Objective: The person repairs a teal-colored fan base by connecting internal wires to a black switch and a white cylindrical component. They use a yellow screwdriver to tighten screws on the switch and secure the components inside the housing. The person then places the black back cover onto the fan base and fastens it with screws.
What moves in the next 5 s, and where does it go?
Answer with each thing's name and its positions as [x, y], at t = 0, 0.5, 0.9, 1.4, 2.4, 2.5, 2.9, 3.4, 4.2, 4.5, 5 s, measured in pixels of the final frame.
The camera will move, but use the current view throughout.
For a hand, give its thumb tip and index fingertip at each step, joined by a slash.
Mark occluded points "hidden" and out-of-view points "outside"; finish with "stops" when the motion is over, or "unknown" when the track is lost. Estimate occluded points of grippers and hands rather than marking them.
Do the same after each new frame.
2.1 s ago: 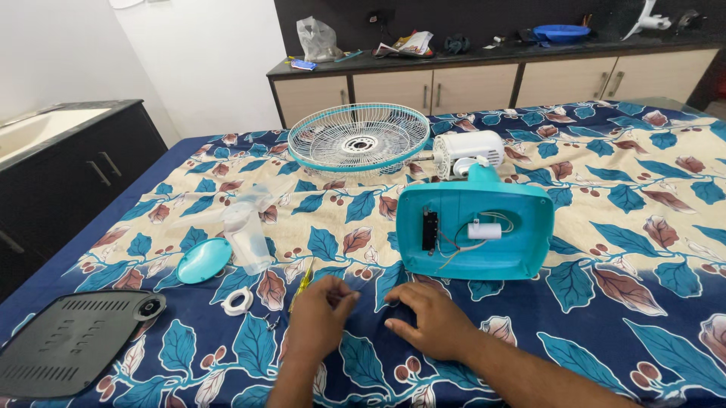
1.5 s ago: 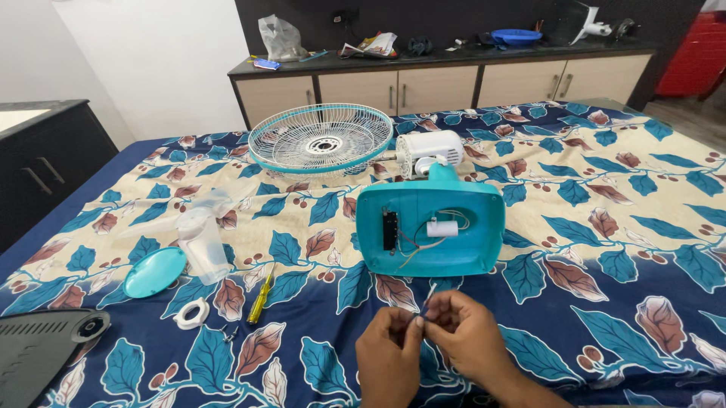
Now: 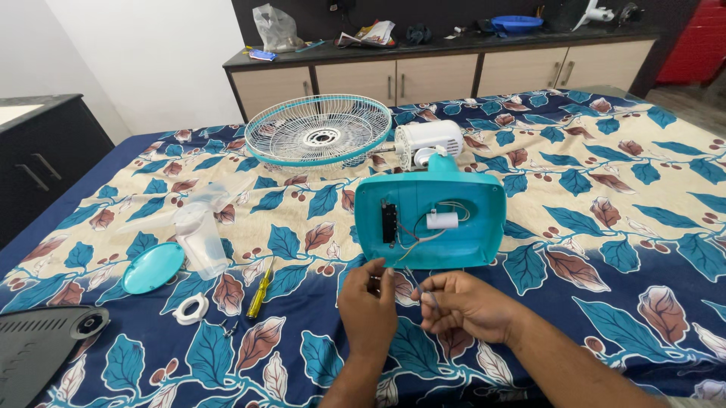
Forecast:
small metal scissors: [427, 294] [418, 285] [414, 284] [411, 284] [515, 280] [511, 278] [518, 284] stops
left hand: [390, 268]/[382, 261] [391, 268]/[388, 265] [393, 268]/[390, 267] [392, 268]/[389, 269] [338, 252]/[333, 254] [359, 255]/[350, 247] [403, 266]/[393, 255] [398, 266]/[395, 256] [398, 265]/[395, 263] stops
right hand: [425, 295]/[416, 299] [420, 283]/[412, 291] [419, 282]/[411, 291] [419, 282]/[413, 291] [536, 288]/[520, 278] [540, 283]/[518, 274] [437, 289]/[437, 279] [407, 255]/[401, 262] [409, 260]/[402, 263] [408, 260]/[398, 265] [411, 257]/[404, 262]

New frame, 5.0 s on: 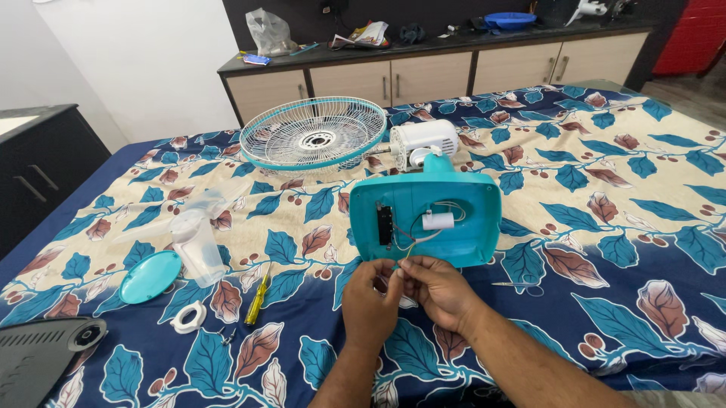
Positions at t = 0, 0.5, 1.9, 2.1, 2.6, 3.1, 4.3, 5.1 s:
left hand: [400, 271]/[391, 268] [393, 267]/[390, 271] [391, 270]/[355, 240] stops
right hand: [408, 261]/[401, 267] [410, 269]/[417, 261] [396, 223]/[397, 222] [397, 222]/[397, 222] [397, 222]/[398, 222] [395, 219]/[399, 211] stops

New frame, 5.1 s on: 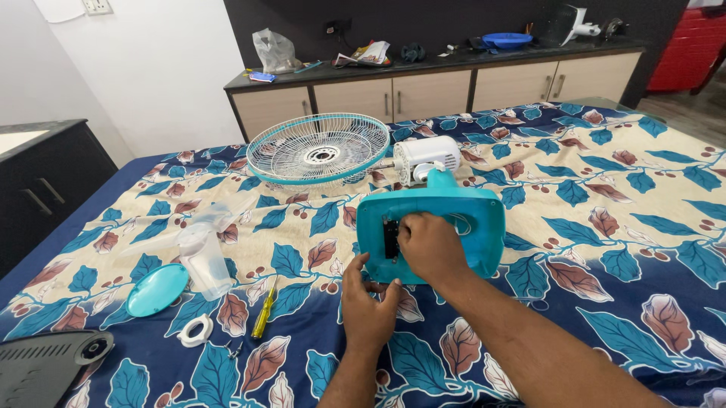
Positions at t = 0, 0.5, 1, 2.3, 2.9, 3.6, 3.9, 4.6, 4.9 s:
black vented base cover: [35, 371] [35, 371] [35, 371] [35, 371] [35, 371] [35, 371] [35, 371] [35, 371] outside
small metal scissors: [525, 299] [525, 299] [525, 299] [525, 299] [534, 316] hidden hidden [218, 332] [218, 332]
left hand: [396, 283]/[365, 255] [395, 282]/[364, 254] [396, 281]/[364, 254] [435, 323]/[426, 313] [435, 323]/[426, 313] [330, 309]/[326, 324] [198, 330]/[196, 328] [69, 397]/outside outside
right hand: [401, 228]/[404, 229] [403, 233]/[407, 232] [408, 234]/[410, 215] [537, 317]/[530, 292] [539, 322]/[542, 308] [374, 326]/[378, 271] [316, 352]/[315, 321] [305, 346]/[310, 326] [304, 347]/[307, 325]

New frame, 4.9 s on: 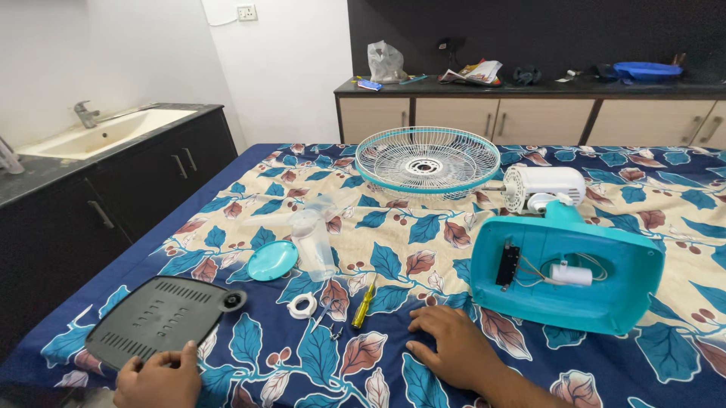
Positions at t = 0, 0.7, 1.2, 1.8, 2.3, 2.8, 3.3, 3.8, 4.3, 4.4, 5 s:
black vented base cover: [159, 321] [146, 330] [221, 293] [515, 309] [567, 294] [558, 291] [557, 282] [562, 280] [558, 288] stops
teal fan base with white motor: [564, 270] [564, 270] [564, 270] [564, 270] [564, 270] [564, 270] [564, 270] [577, 228] [575, 234] stops
left hand: [192, 349]/[175, 359] [140, 375]/[142, 372] [256, 335]/[230, 327] [498, 329]/[441, 304] [503, 310]/[486, 297] [481, 293]/[472, 278] [488, 289]/[473, 270] [505, 297]/[479, 258] [499, 281]/[485, 274] [498, 281]/[484, 279] [498, 283]/[478, 282]
right hand: [410, 350]/[413, 330] [413, 348]/[418, 331] [418, 341]/[427, 290] [567, 345]/[556, 320] [614, 317]/[662, 307] [623, 324]/[700, 288] [617, 317]/[670, 291] [621, 314]/[667, 292] [619, 319]/[667, 291] [617, 320]/[662, 288] [625, 316]/[659, 285]

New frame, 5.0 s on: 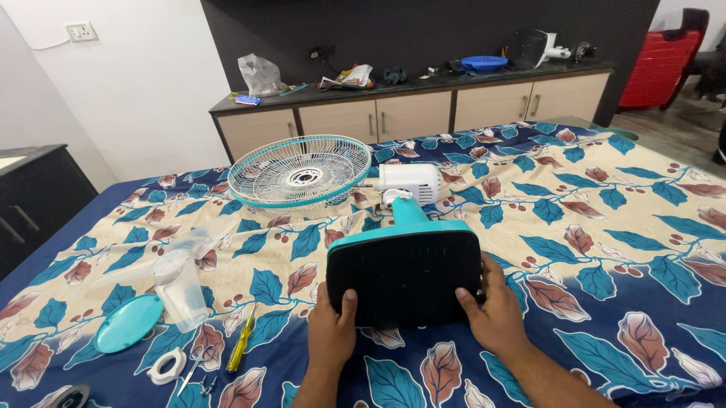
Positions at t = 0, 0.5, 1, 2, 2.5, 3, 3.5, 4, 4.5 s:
black vented base cover: [404, 279] [404, 281] [405, 280] [406, 294] [407, 274] [403, 315] [406, 285] stops
left hand: [353, 287]/[343, 289] [348, 290]/[317, 265] [349, 286]/[344, 283] [341, 306]/[338, 281] [357, 329]/[355, 298] [342, 329]/[346, 310] [353, 310]/[328, 296] [357, 309]/[330, 314] [357, 308]/[338, 287]
right hand: [459, 287]/[479, 253] [440, 300]/[491, 246] [438, 299]/[480, 246] [459, 314]/[468, 281] [430, 333]/[433, 308] [467, 312]/[471, 276] [458, 306]/[484, 277] [465, 297]/[487, 283] [467, 290]/[468, 264]

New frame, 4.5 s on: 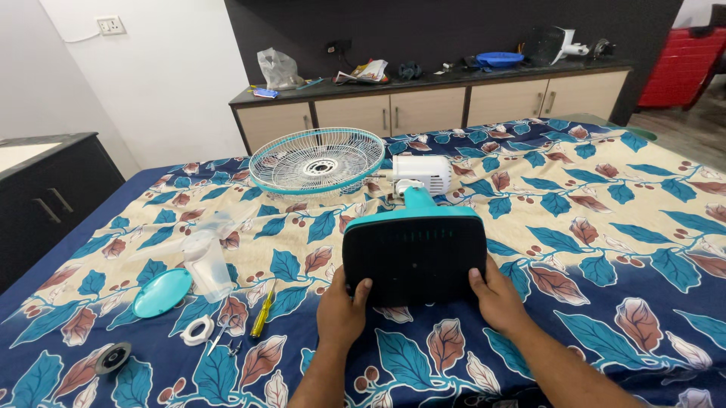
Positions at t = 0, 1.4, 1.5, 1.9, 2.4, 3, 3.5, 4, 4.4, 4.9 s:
left hand: [369, 279]/[352, 261] [366, 237]/[367, 238] [369, 233]/[371, 242] [366, 224]/[364, 231] [382, 280]/[367, 257] [380, 290]/[366, 258] [381, 293]/[364, 258] [296, 286]/[289, 283] [205, 341]/[200, 335] [217, 354]/[210, 351]
right hand: [471, 268]/[474, 245] [471, 237]/[472, 217] [463, 223]/[461, 218] [459, 217]/[464, 218] [453, 256]/[457, 247] [437, 281]/[450, 245] [439, 285]/[455, 244] [449, 260]/[473, 244] [308, 353]/[309, 341] [238, 352]/[227, 336]

